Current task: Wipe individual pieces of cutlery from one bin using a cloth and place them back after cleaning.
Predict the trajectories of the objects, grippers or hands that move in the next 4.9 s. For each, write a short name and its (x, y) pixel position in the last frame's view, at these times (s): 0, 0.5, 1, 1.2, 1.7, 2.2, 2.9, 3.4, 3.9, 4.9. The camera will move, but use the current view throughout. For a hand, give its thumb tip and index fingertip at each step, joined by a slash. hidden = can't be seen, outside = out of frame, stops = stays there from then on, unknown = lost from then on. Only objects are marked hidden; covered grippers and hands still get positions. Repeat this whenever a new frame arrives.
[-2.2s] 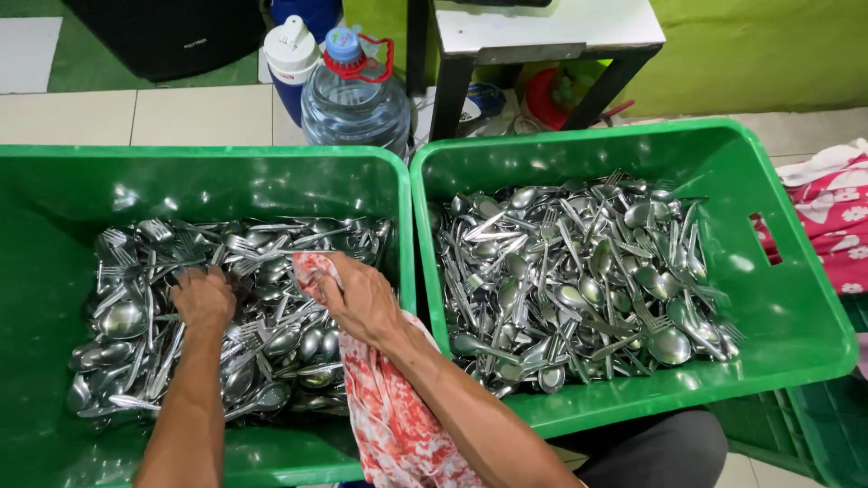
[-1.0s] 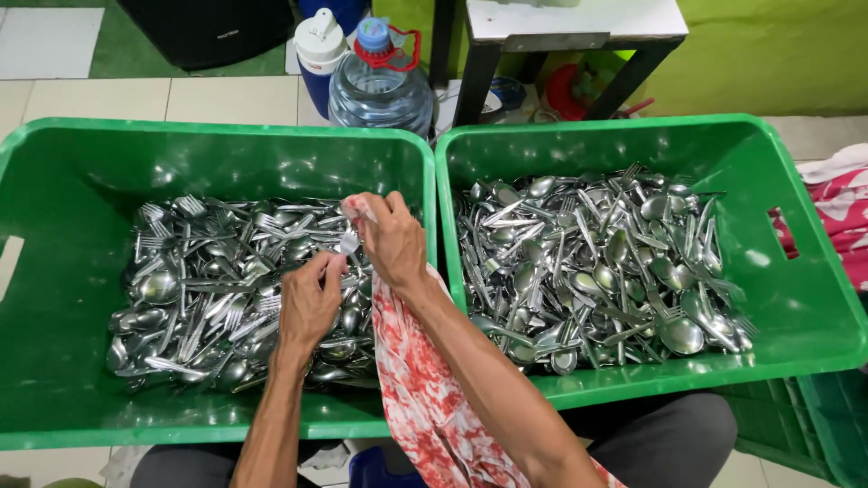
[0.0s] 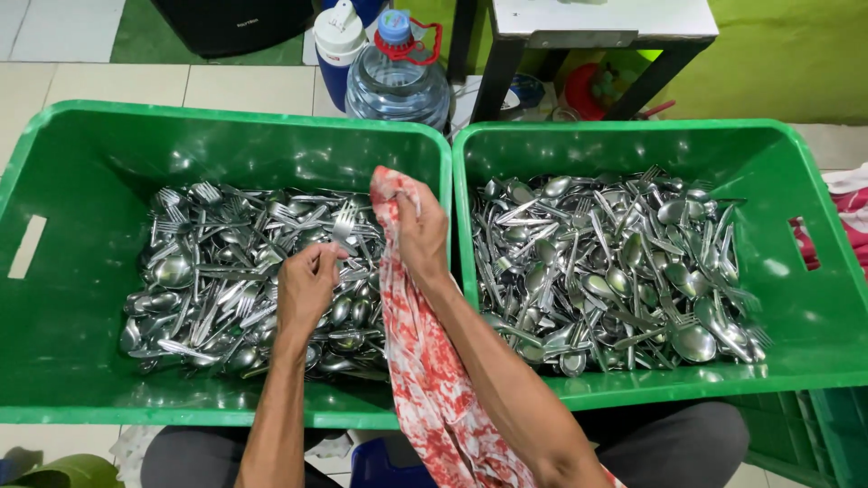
red and white patterned cloth: (427, 363) (428, 369) (436, 371) (464, 402) (427, 379) (424, 380) (428, 392) (426, 374) (430, 375) (432, 380)
steel fork: (334, 241) (350, 224) (382, 223) (382, 223) (357, 272) (363, 271) (303, 251) (311, 229) (367, 231) (364, 296)
left hand: (330, 250)/(345, 261) (348, 261)/(352, 240) (357, 270)/(369, 276) (454, 298)/(401, 281) (328, 201)/(361, 193) (335, 202)/(363, 191) (229, 219)/(257, 217) (305, 217)/(303, 194) (363, 237)/(373, 216) (354, 214)/(381, 211)
right hand: (396, 199)/(388, 180) (354, 218)/(370, 213) (391, 191)/(383, 201) (388, 193)/(382, 208) (337, 242)/(349, 263) (351, 229)/(357, 261) (324, 291)/(316, 273) (377, 233)/(366, 217) (389, 213)/(388, 187) (347, 254)/(363, 273)

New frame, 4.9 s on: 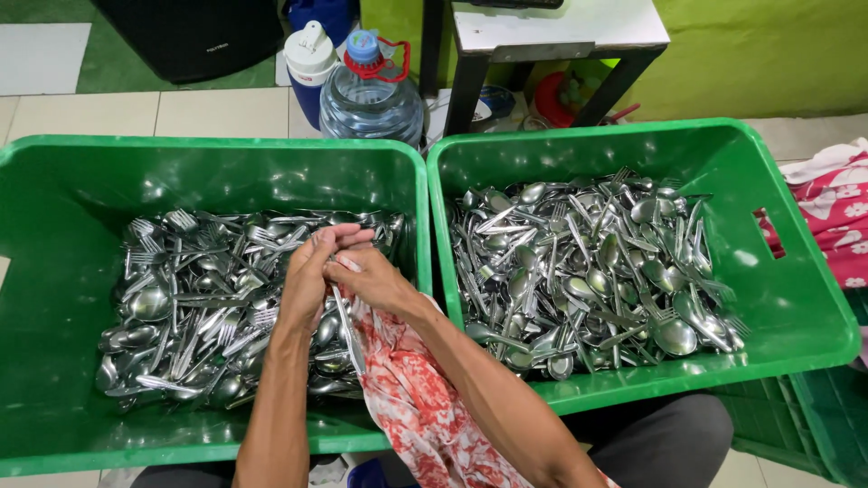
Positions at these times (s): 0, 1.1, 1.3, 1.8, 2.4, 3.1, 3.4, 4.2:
red and white patterned cloth: (415, 390) (414, 388) (420, 402) (416, 405) (413, 405) (412, 405) (407, 401) (397, 400)
steel fork: (342, 312) (324, 258) (314, 262) (291, 273) (292, 272) (295, 272) (297, 267) hidden
left hand: (327, 231)/(354, 226) (304, 236)/(313, 217) (293, 226)/(323, 212) (248, 239)/(276, 228) (249, 237)/(279, 228) (248, 231)/(279, 223) (261, 232)/(277, 220) (315, 228)/(340, 211)
right hand: (322, 270)/(339, 288) (351, 239)/(334, 242) (316, 267)/(302, 241) (323, 308)/(303, 273) (319, 304)/(316, 281) (321, 299)/(321, 283) (313, 290)/(322, 305) (331, 251)/(323, 226)

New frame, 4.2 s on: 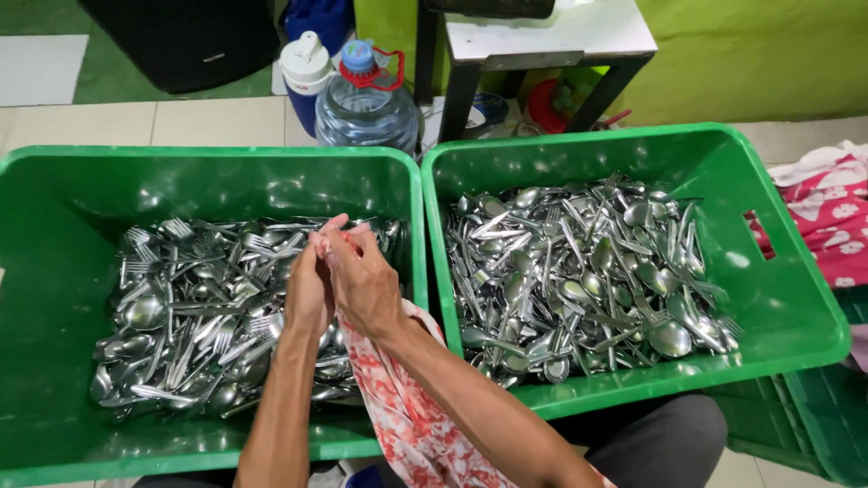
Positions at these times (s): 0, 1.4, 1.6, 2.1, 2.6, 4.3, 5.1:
red and white patterned cloth: (400, 404) (416, 415) (410, 414) (403, 395) (403, 384) (404, 419) (414, 421)
steel fork: hidden (293, 270) (281, 274) (315, 250) (309, 249) (615, 294) (615, 294)
left hand: (318, 234)/(342, 216) (244, 242)/(270, 235) (216, 246)/(243, 242) (311, 256)/(330, 243) (302, 242)/(308, 238) unknown
right hand: (333, 255)/(326, 231) (312, 302)/(295, 279) (324, 308)/(311, 290) (335, 256)/(334, 239) (329, 259)/(321, 248) (309, 345)/(310, 336) (324, 336)/(327, 330)

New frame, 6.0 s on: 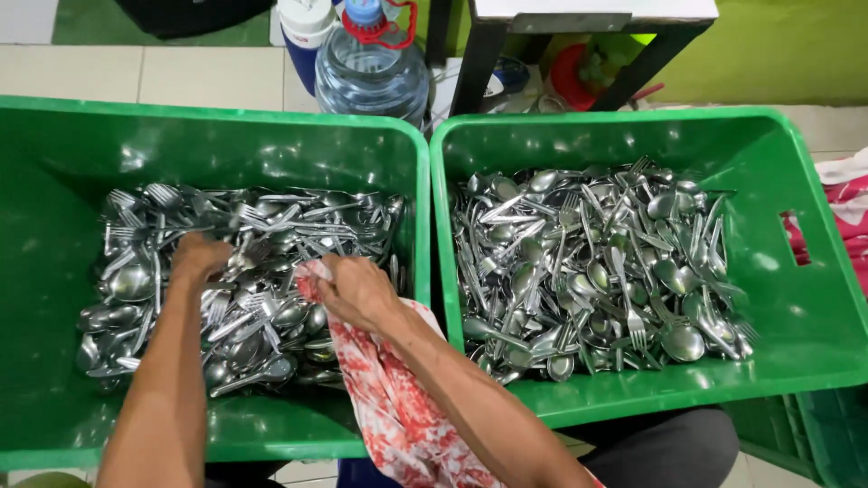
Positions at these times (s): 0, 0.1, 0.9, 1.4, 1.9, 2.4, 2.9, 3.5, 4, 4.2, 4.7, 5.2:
red and white patterned cloth: (396, 396) (396, 391) (409, 389) (406, 377) (414, 376) (415, 381) (411, 378) (401, 373) (403, 372) (403, 376) (411, 383) (407, 391)
steel fork: (237, 259) (235, 261) (316, 260) (311, 263) (328, 252) (321, 267) (321, 243) (291, 225) (342, 225) (340, 214) (334, 228) (276, 233)
left hand: (219, 252)/(213, 253) (215, 258)/(207, 257) (313, 267)/(326, 285) (296, 267)/(314, 270) (317, 269)/(322, 283) (310, 271)/(324, 281) (306, 267)/(317, 276) (290, 258)/(302, 257) (301, 251)/(307, 260) (310, 242)/(362, 240) (318, 266)/(311, 253) (247, 209)/(277, 210)
right hand: (322, 290)/(325, 290) (322, 292)/(327, 286) (343, 218)/(329, 204) (348, 220)/(336, 205) (362, 211)/(353, 196) (362, 213)/(355, 195) (361, 209)/(351, 197) (335, 222)/(327, 226) (336, 221)/(332, 222) (349, 210)/(343, 224) (335, 221)/(331, 232) (307, 279)/(320, 297)

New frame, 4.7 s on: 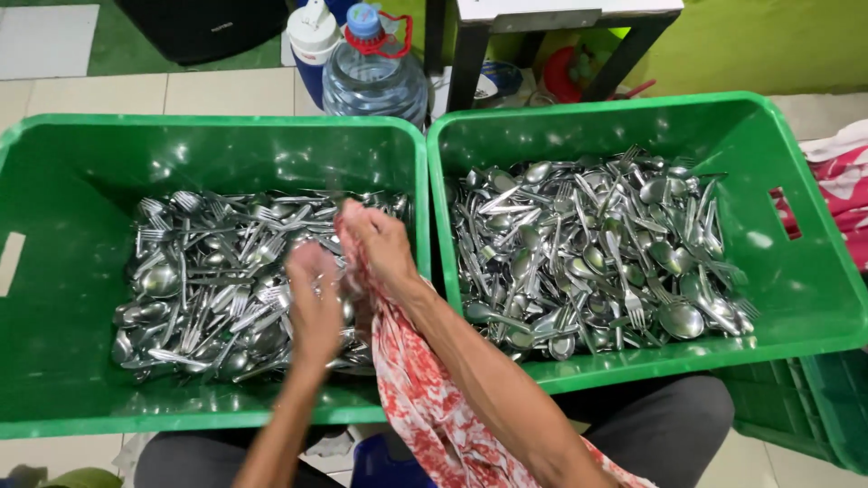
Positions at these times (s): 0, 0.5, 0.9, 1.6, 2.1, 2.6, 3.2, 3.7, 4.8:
steel fork: (345, 228) (291, 234) (285, 232) (301, 224) (347, 246) (331, 239) (356, 232) (324, 265) hidden
left hand: (330, 261)/(324, 251) (264, 213)/(291, 214) (280, 226)/(305, 220) (310, 243)/(328, 246) (334, 255)/(345, 271) (330, 255)/(342, 262) (355, 249)/(364, 267) (322, 222)/(350, 219) (282, 228)/(301, 230)
right hand: (345, 221)/(341, 231) (320, 276)/(333, 293) (320, 273)/(335, 287) (369, 232)/(363, 220) (360, 209)/(355, 211) (354, 213)/(352, 206) (363, 212)/(354, 225) (315, 264)/(330, 275) (313, 270)/(296, 241)

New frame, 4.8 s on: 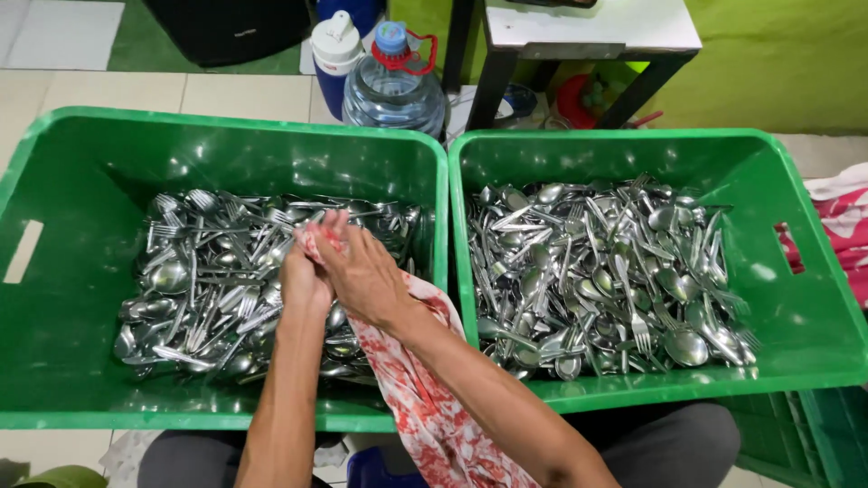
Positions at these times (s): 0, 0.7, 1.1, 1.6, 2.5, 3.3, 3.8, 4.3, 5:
red and white patterned cloth: (423, 390) (400, 388) (410, 378) (417, 368) (405, 367) (404, 353) (411, 352) (420, 375) (420, 363)
steel fork: hidden (321, 233) (329, 223) (362, 245) hidden hidden hidden hidden hidden
left hand: (301, 226)/(318, 229) (302, 226)/(315, 228) (323, 237)/(336, 246) (346, 256)/(355, 275) (311, 224)/(327, 239) (322, 247)/(336, 251) (371, 274)/(368, 300) (235, 239)/(246, 258) (262, 268)/(252, 269)
right hand: (329, 269)/(315, 240) (335, 272)/(353, 283) (353, 234)/(353, 225) (394, 218)/(376, 217) (346, 244)/(341, 244) (365, 238)/(366, 236) (375, 218)/(374, 224) (380, 224)/(373, 196) (379, 232)/(374, 202)

